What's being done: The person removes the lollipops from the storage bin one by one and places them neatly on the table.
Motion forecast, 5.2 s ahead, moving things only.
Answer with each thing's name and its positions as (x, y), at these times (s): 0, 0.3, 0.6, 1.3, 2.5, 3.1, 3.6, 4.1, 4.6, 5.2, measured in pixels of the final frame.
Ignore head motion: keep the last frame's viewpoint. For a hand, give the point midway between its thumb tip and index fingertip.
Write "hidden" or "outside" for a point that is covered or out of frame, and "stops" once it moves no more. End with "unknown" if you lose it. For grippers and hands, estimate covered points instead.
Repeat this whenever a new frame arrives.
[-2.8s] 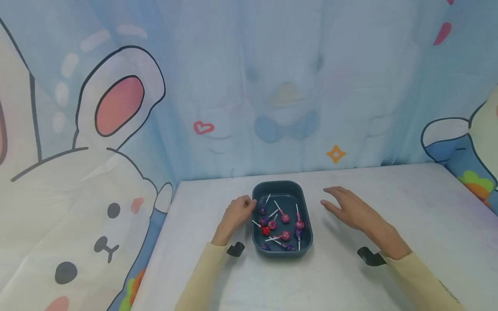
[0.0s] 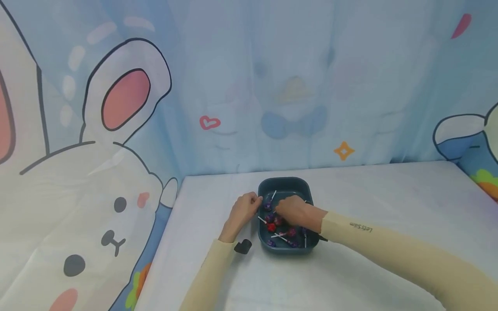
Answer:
right hand: (298, 215) (300, 214) (302, 213) (300, 211) (305, 209) (306, 205) (314, 199) (338, 195) (347, 208) (347, 207)

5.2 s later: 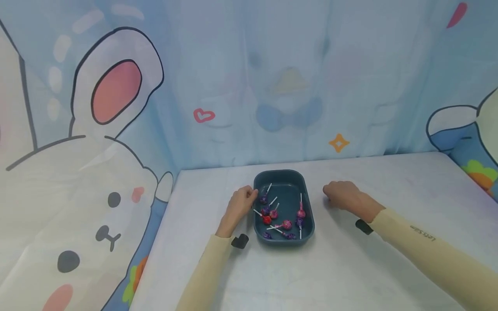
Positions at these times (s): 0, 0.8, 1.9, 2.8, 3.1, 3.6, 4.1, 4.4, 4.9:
right hand: (342, 200) (337, 192) (325, 187) (313, 188) (306, 193) (296, 201) (288, 209) stops

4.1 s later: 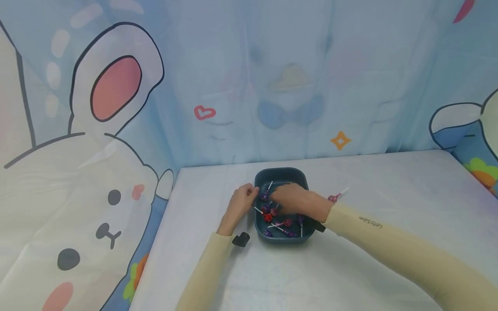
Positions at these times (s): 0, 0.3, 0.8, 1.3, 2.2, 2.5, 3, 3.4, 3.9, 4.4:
pink lollipop with white stick: (274, 212) (274, 212) hidden hidden hidden (283, 205) (287, 202) (290, 200) (296, 193) (306, 187)
right hand: (289, 207) (288, 209) (286, 209) (286, 209) (295, 204) (297, 204) (301, 204) (304, 200) (309, 195) (319, 190)

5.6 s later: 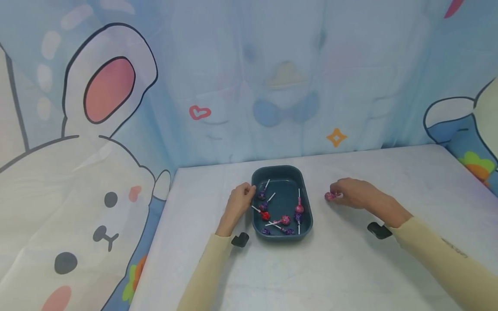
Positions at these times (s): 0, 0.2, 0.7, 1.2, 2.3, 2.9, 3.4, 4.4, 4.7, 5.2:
right hand: (344, 199) (346, 200) (347, 201) (347, 201) (348, 191) (344, 188) (339, 186) (323, 182) (316, 183) (306, 187)

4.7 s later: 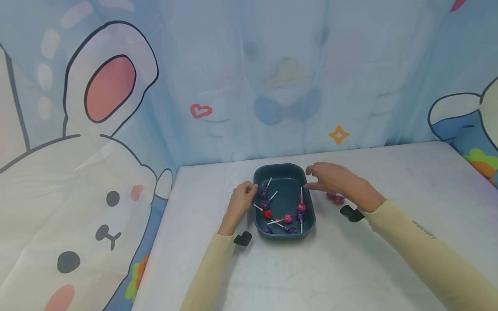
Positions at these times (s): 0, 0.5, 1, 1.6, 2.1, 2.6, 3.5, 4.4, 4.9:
pink lollipop with white stick: (288, 219) (288, 219) (288, 219) (288, 219) (287, 220) (287, 220) (288, 205) (297, 197) (305, 193)
right hand: (319, 181) (309, 186) (300, 192) (298, 212) (298, 216) (298, 215) (300, 205) (309, 199) (318, 197)

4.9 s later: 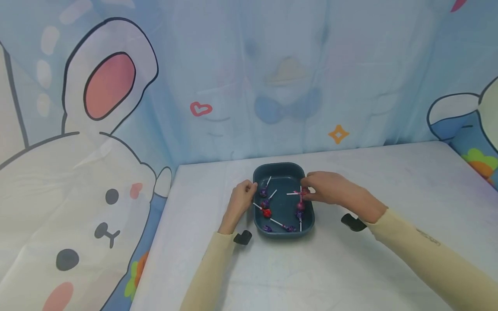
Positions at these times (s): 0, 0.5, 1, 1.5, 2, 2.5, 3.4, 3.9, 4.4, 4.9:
pink lollipop with white stick: (305, 192) (313, 193) (327, 190) (329, 199) stops
right hand: (318, 196) (326, 196) (338, 194) (340, 201) (341, 202) (339, 201) (339, 183) (334, 182) (324, 181) (314, 182)

